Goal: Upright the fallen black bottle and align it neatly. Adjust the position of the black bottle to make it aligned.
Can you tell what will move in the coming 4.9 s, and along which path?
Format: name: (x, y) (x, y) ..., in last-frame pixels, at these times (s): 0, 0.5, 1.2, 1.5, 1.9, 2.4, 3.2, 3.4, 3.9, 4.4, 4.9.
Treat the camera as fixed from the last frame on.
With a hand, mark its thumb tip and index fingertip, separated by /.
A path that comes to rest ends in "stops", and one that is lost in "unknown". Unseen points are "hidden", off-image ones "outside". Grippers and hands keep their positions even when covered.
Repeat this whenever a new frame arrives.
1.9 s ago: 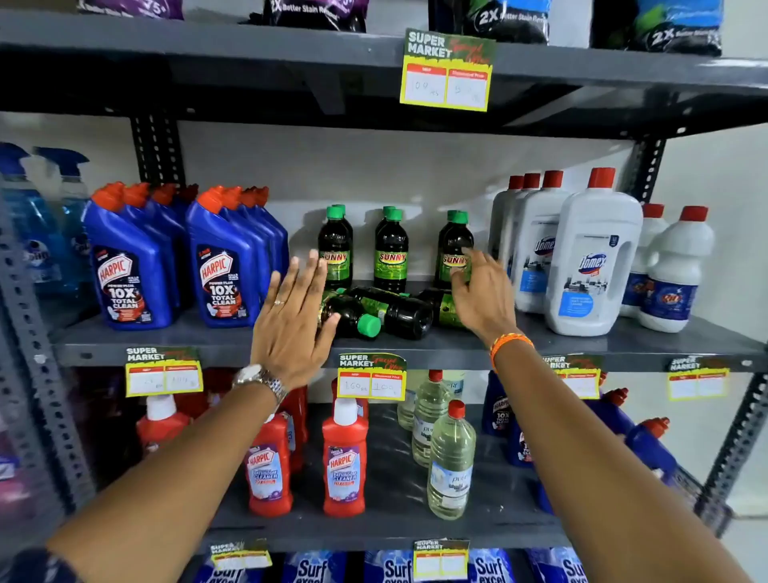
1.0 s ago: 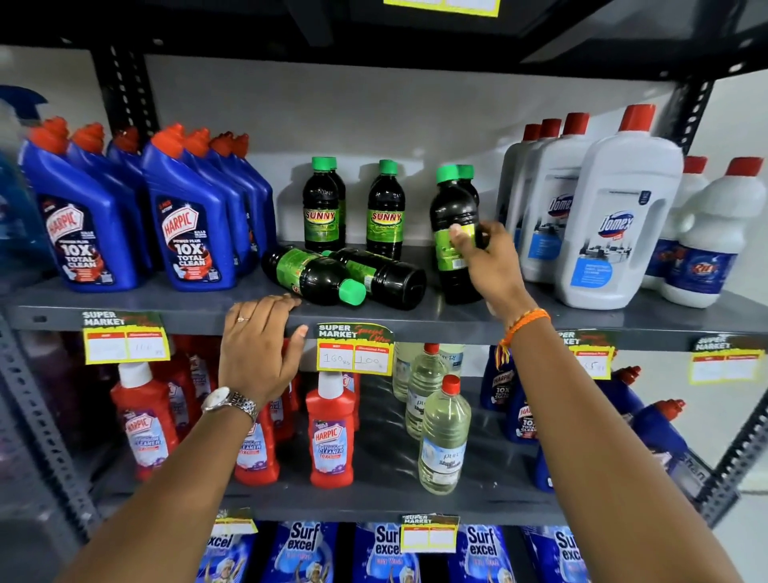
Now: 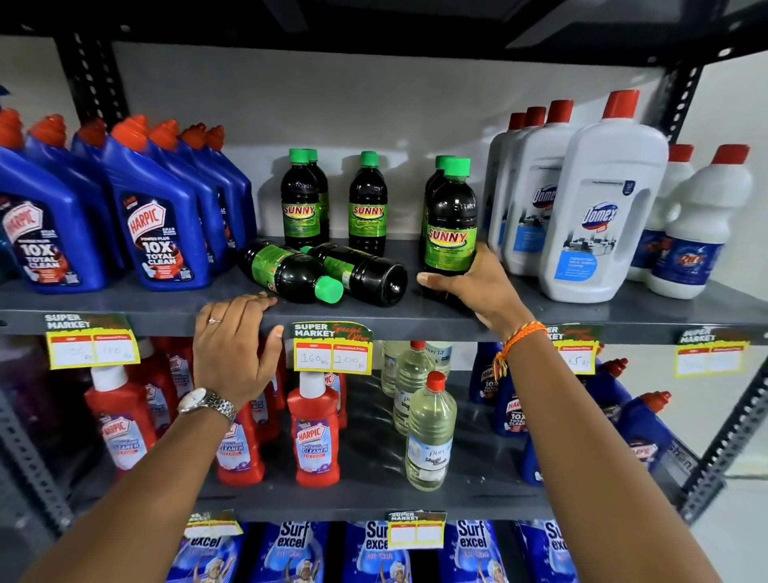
black Sunny bottle with green cap: (358, 273) (358, 273) (352, 265) (358, 227) (363, 229) (365, 230) (354, 233) (354, 233) (356, 231) (329, 218) (329, 218)
black Sunny bottle with green cap: (289, 272) (289, 272) (289, 272) (289, 272) (289, 272) (289, 272) (289, 272) (289, 272) (289, 272) (279, 270) (273, 247)
left hand: (274, 322)/(264, 303) (277, 323)/(266, 306) (274, 325)/(264, 307) (274, 325)/(265, 309) (273, 326)/(265, 307) (274, 325)/(265, 305) (272, 326)/(263, 306) (272, 326)/(264, 306) (271, 327)/(265, 305) (225, 328)/(222, 303) (229, 328)/(222, 302)
right hand: (418, 284)/(446, 254) (439, 249)/(490, 213) (329, 258)/(351, 263) (346, 241)/(380, 218) (331, 270)/(376, 243) (339, 269)/(381, 244) (350, 273)/(372, 240) (347, 271)/(373, 241) (356, 270)/(365, 240) (306, 275)/(344, 274) (323, 236)/(316, 203)

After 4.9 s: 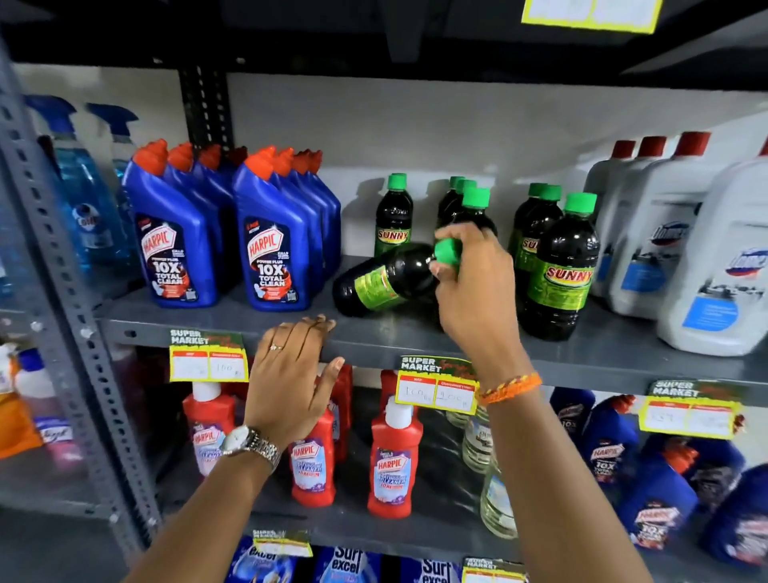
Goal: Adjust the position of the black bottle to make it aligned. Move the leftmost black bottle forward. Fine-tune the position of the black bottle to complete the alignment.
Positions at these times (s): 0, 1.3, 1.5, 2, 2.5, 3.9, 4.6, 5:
black Sunny bottle with green cap: (562, 273) (562, 273) (562, 273) (562, 273) (562, 273) (562, 273) (565, 272) (579, 277)
black Sunny bottle with green cap: (470, 228) (470, 228) (470, 228) (470, 228) (468, 267) (477, 271) stops
black Sunny bottle with green cap: (390, 279) (380, 258) (377, 259) (378, 259) (386, 262) stops
left hand: (335, 355)/(325, 326) (337, 353)/(328, 326) (338, 354)/(329, 325) (372, 325)/(335, 288) (399, 325)/(382, 284) (398, 325)/(372, 283) (382, 375)/(355, 343) (381, 372)/(354, 346)
right hand: (444, 271)/(438, 236) (357, 299)/(392, 266) (358, 300)/(384, 272) (425, 315)/(460, 292) (443, 326)/(469, 289) (462, 338)/(475, 299) (528, 316)/(572, 298) (540, 323)/(576, 303)

